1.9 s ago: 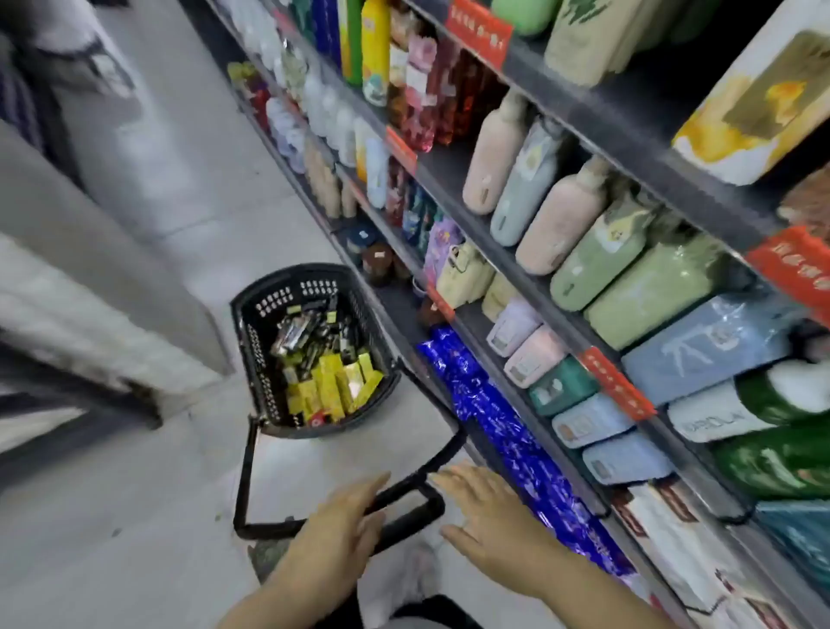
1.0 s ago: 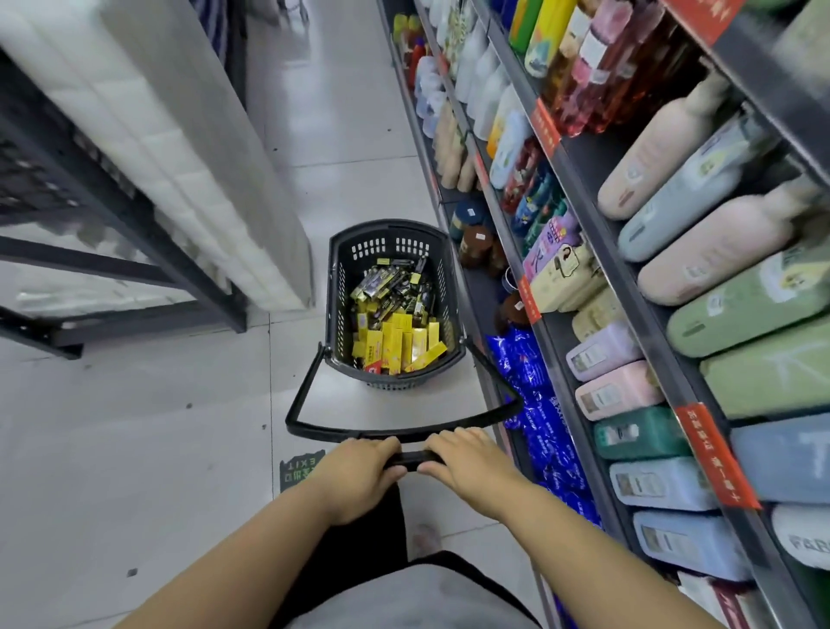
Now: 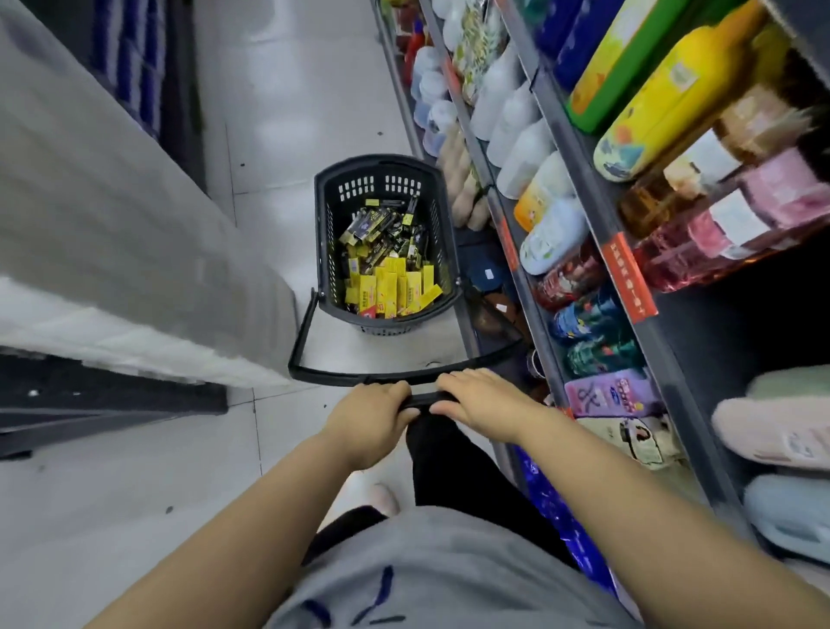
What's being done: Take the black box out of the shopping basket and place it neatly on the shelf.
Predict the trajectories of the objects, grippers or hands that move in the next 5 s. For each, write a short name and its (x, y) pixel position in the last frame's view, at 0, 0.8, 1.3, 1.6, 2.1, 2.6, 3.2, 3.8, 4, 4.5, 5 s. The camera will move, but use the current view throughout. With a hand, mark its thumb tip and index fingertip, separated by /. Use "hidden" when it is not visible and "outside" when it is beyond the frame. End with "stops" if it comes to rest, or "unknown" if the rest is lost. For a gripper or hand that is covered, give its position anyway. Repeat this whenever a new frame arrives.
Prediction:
black shopping basket: (385, 244) (360, 46) outside outside outside outside outside outside outside outside outside
left hand: (417, 401)/(402, 401) (393, 99)/(383, 108) outside outside outside outside outside outside outside outside outside
right hand: (429, 403)/(443, 397) (401, 99)/(398, 105) outside outside outside outside outside outside outside outside outside

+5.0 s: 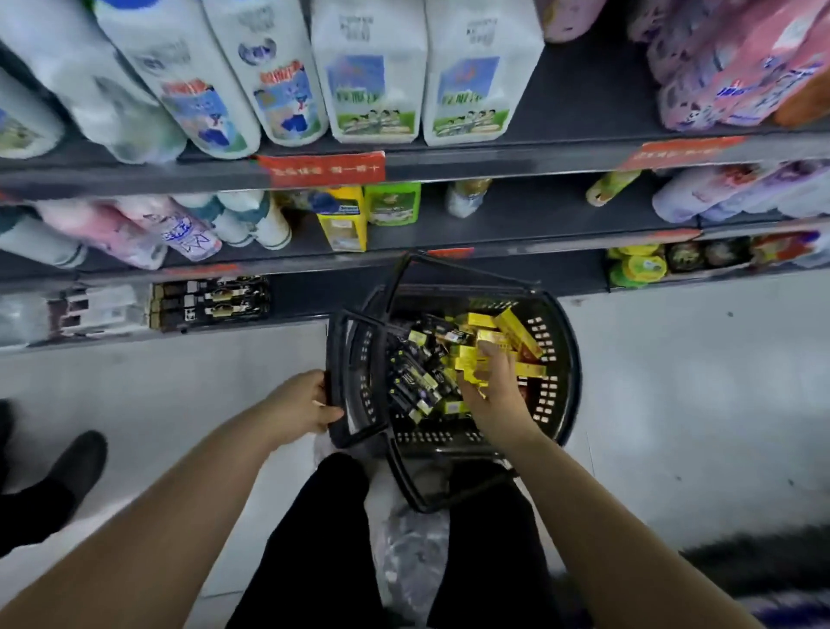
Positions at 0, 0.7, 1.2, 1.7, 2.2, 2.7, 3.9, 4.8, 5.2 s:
slim black box with yellow end: hidden hidden (378, 375) (387, 370) (386, 371) (383, 360) (369, 373) (336, 379) (331, 368)
slim black box with yellow end: hidden hidden hidden (405, 359) (416, 363) (397, 365) (384, 374) (351, 379) (345, 369)
slim black box with yellow end: hidden hidden hidden hidden hidden hidden (420, 372) (366, 384) (361, 375)
left hand: (342, 414)/(345, 389) (385, 360)/(379, 350) (387, 356)/(381, 347) (394, 358)/(394, 357) (392, 360)/(388, 351) (395, 354)/(394, 345) (383, 366)/(384, 365) (364, 389)/(354, 361) (357, 376)/(345, 352)
right hand: (462, 380)/(475, 343) (423, 343)/(422, 325) (414, 343)/(420, 329) (403, 385)/(407, 367) (414, 369)/(409, 360) (399, 370)/(395, 350) (413, 374)/(426, 372) (397, 379)/(402, 369) (377, 378)/(390, 375)

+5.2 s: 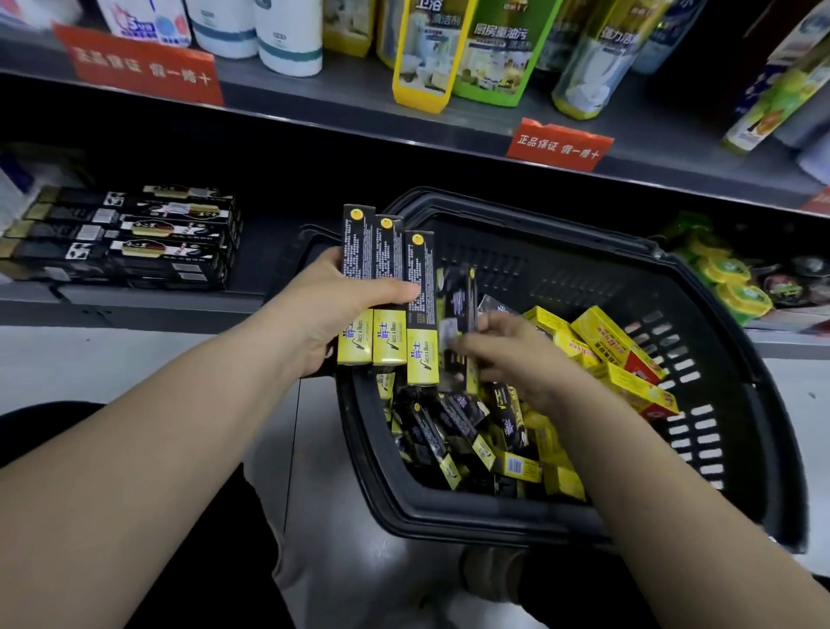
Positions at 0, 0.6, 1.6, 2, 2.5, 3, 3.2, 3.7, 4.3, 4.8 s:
slim black box with yellow end: (357, 285) (160, 254) (159, 235) (139, 226) (111, 238) (111, 240) (125, 241) (143, 243) (141, 242) (173, 253)
slim black box with yellow end: (389, 291) (181, 243) (176, 227) (156, 215) (132, 221) (131, 225) (142, 227) (159, 228) (157, 227) (182, 236)
slim black box with yellow end: (420, 309) (210, 245) (198, 232) (179, 220) (158, 220) (157, 226) (165, 228) (267, 221) (265, 270) (261, 262)
slim black box with yellow end: (458, 329) (286, 213) (287, 241) (272, 234) (266, 276) (263, 282) (257, 276) stops
left hand: (420, 297)/(390, 262) (215, 226)/(178, 220) (200, 219)/(160, 201) (178, 209)/(147, 197) (153, 214)/(127, 209) (153, 220)/(125, 212) (168, 226)/(145, 211) (180, 223)/(148, 212) (176, 221)/(142, 212) (206, 235)/(194, 230)
right hand: (441, 340)/(466, 339) (271, 191)/(273, 165) (277, 222)/(309, 220) (278, 224)/(297, 217) (290, 276)/(283, 267) (290, 293)/(272, 269) (196, 238)/(205, 211) (263, 201)/(283, 201) (294, 300)/(284, 261) (197, 257)/(160, 172)

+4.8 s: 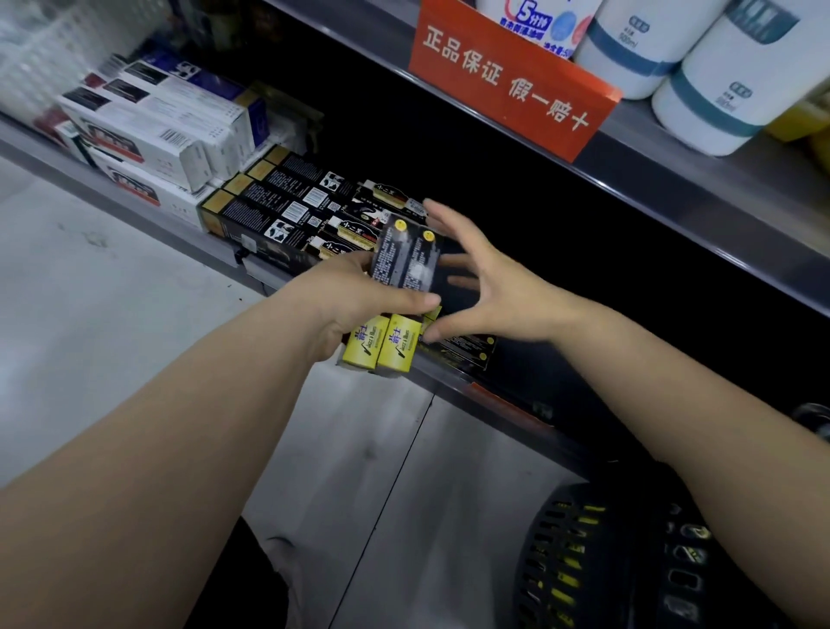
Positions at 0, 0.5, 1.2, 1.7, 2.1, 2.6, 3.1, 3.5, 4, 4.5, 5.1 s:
slim black box with yellow end: (377, 293) (353, 277) (391, 306) (492, 279) (467, 296) stops
slim black box with yellow end: (411, 300) (497, 277) (457, 309) stops
slim black box with yellow end: hidden hidden hidden hidden hidden hidden (699, 557) outside outside outside outside
left hand: (440, 311)/(415, 279) (384, 230)/(350, 246) (437, 277)/(393, 281) (423, 279)/(410, 274) (433, 276)/(431, 269) (660, 422)/(675, 416) outside outside outside outside outside
right hand: (418, 338)/(420, 205) (516, 273)/(525, 267) (416, 308)/(418, 201) (511, 292)/(518, 279) (496, 323)/(492, 279) (806, 466)/(795, 446) (720, 610)/(735, 578) outside outside outside outside

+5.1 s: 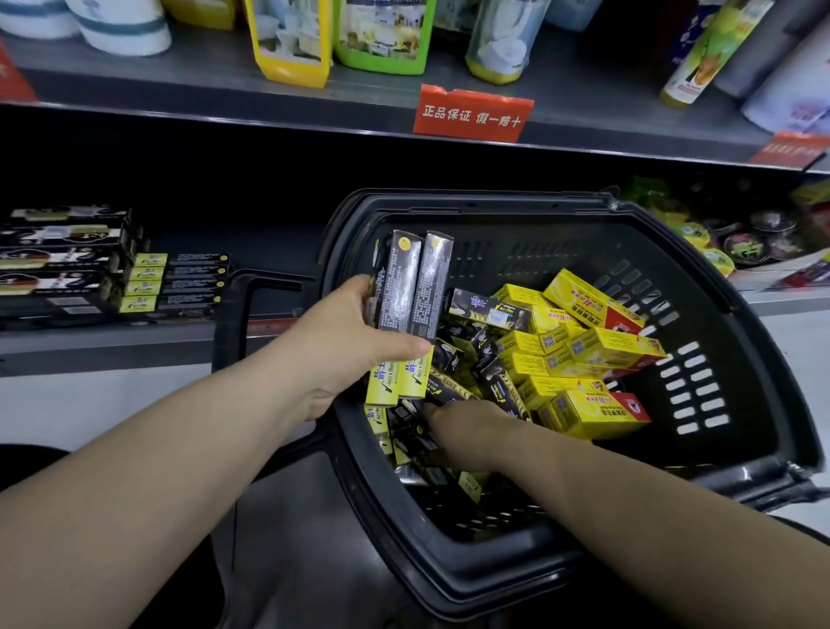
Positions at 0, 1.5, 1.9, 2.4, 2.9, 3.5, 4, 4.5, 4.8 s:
slim black box with yellow end: (392, 318) (312, 275) (195, 266) outside outside outside (1, 279) (1, 279) (11, 277)
slim black box with yellow end: (424, 315) (353, 265) (246, 251) (27, 270) (3, 273) (20, 271) (42, 262) (39, 264) (48, 262)
slim black box with yellow end: hidden (391, 293) (295, 277) (80, 279) (54, 279) (69, 278) (97, 270) (210, 212) (197, 240)
slim black box with yellow end: hidden (442, 372) (332, 287) (166, 228) (180, 234) (191, 253) stops
left hand: (431, 351)/(394, 283) (380, 291)/(348, 253) (279, 282)/(264, 254) (48, 272)/(13, 268) (15, 267)/outside (33, 268)/(3, 268) (56, 268)/(52, 255) (54, 266)/(33, 260) (63, 265)/(45, 259)
right hand: (432, 447)/(428, 406) (438, 369)/(435, 365) (310, 316)/(321, 197) (145, 181)/(180, 197) (182, 224)/(202, 217) (206, 256)/(198, 241) (46, 246)/(19, 217) (199, 192)/(218, 193) (205, 242)/(204, 227)

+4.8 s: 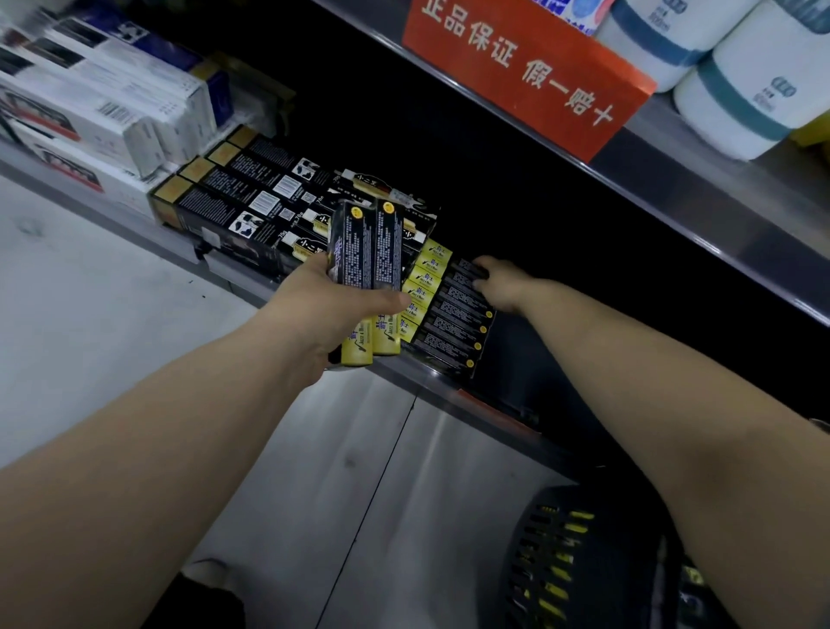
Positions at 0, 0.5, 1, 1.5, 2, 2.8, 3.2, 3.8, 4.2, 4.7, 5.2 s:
slim black box with yellow end: (355, 283) (379, 297) (368, 297) (390, 293) (463, 256) (468, 241) (475, 246) stops
slim black box with yellow end: (386, 278) (416, 297) (504, 242) (464, 253) stops
slim black box with yellow end: hidden hidden hidden hidden hidden hidden hidden hidden (689, 569) outside outside
left hand: (415, 304)/(379, 266) (441, 311)/(420, 286) (400, 262)/(379, 280) (405, 289)/(391, 292) (407, 257)/(391, 247) (433, 295)/(441, 288) (582, 377)/(595, 356) outside outside outside outside
right hand: (474, 280)/(474, 258) (426, 335)/(414, 230) (530, 259)/(537, 246) (487, 279)/(481, 238) (483, 272)/(484, 253) (489, 273)/(489, 241) (618, 349)/(607, 336) outside (703, 625)/(726, 596) outside outside

